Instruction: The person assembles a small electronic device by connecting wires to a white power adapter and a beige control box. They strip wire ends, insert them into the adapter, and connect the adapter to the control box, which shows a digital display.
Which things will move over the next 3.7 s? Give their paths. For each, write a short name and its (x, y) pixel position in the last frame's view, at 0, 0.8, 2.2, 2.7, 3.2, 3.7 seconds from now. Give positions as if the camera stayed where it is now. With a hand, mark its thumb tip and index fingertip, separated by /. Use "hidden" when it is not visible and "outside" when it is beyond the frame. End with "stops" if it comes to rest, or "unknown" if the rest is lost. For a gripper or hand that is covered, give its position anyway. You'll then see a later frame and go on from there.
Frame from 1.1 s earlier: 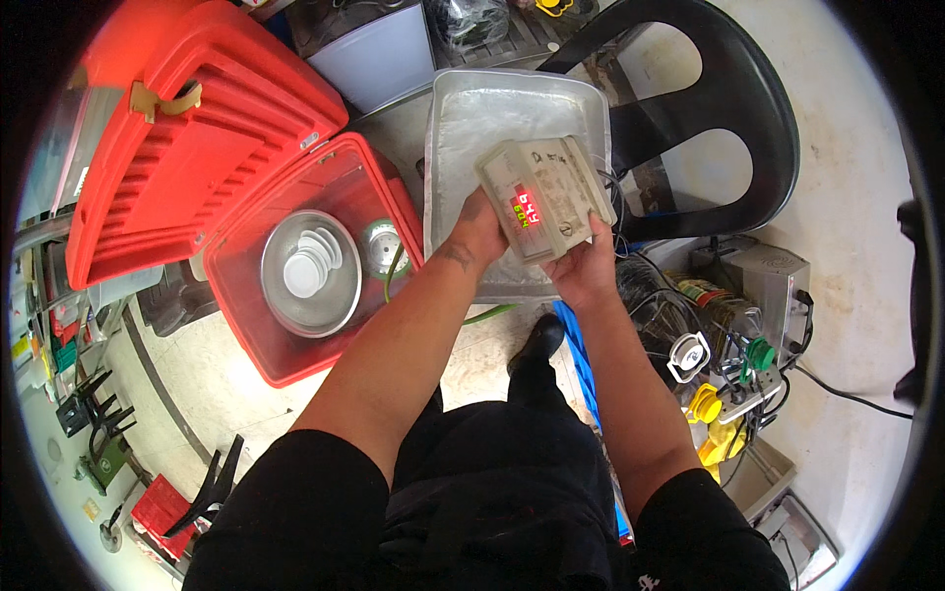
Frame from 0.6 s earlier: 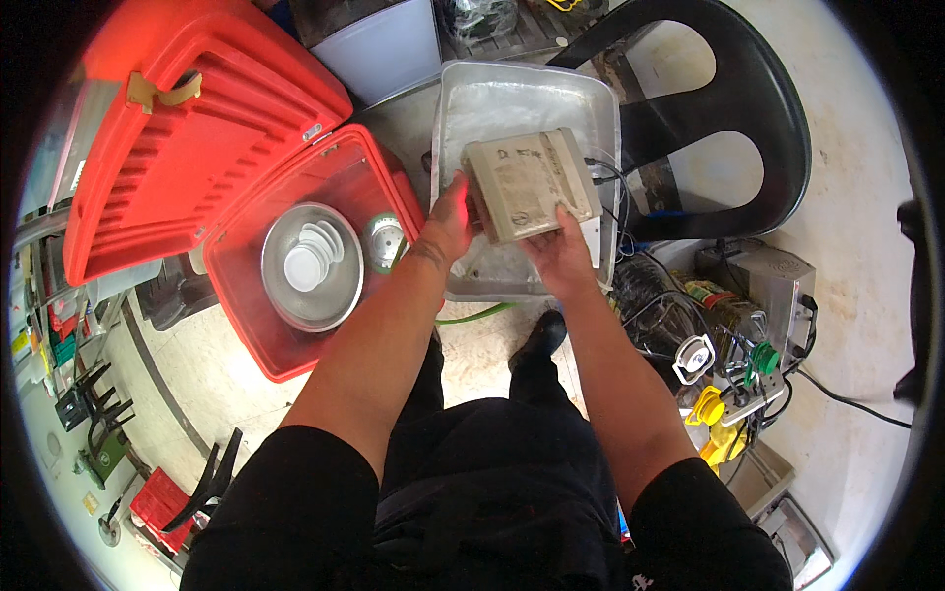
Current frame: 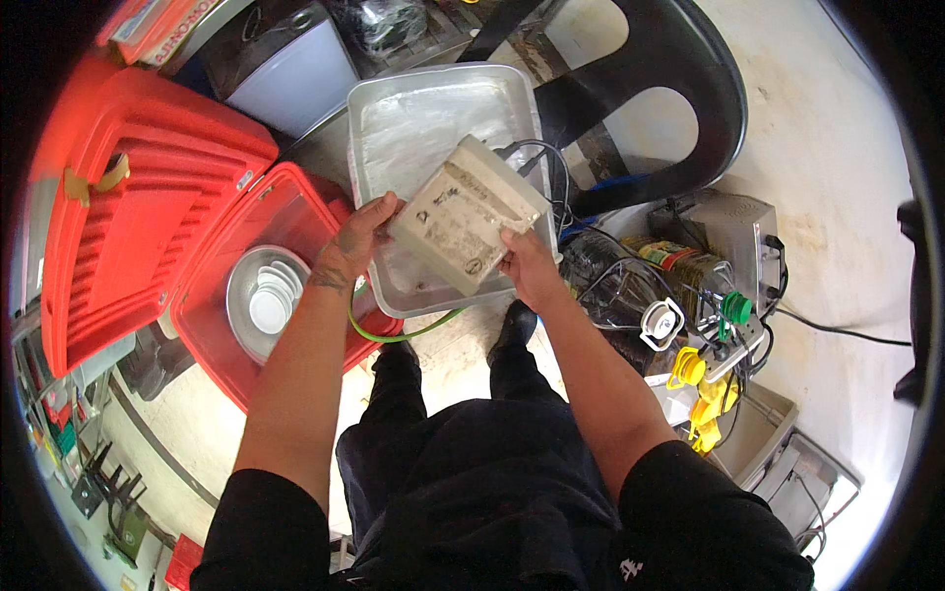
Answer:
beige control box with digital display: (467, 214) (456, 251) (476, 261) (452, 269) (452, 245) (435, 223)
white power adapter with green-sleeved cord: (516, 232) (503, 236) (515, 257) (516, 262) (547, 270) (577, 208)
left hand: (389, 194)/(412, 204) (419, 242)/(423, 225) (442, 249)/(445, 227) (421, 253)/(425, 236) (417, 233)/(425, 218) (397, 215)/(407, 204)
right hand: (504, 231)/(493, 218) (511, 299)/(526, 277) (520, 288)/(519, 286) (552, 325)/(550, 325) (559, 315)/(565, 299) (571, 280)/(571, 257)

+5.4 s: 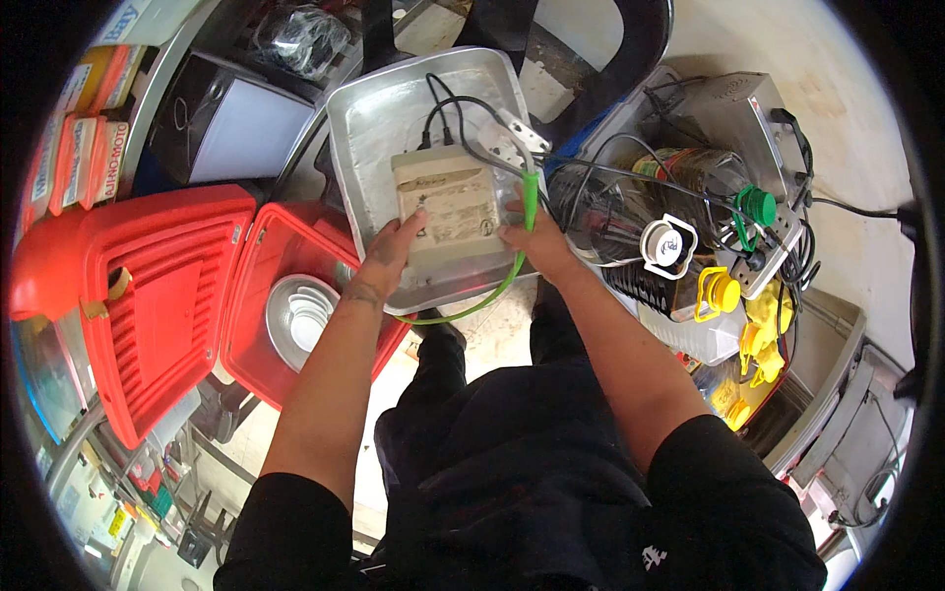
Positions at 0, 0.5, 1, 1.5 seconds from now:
left hand: (415, 212)/(422, 220) (426, 196)/(427, 211) (400, 215)/(389, 211) (403, 253)/(401, 248)
right hand: (497, 229)/(513, 192) (501, 222)/(505, 196) (511, 238)/(525, 203) (495, 229)/(493, 235)

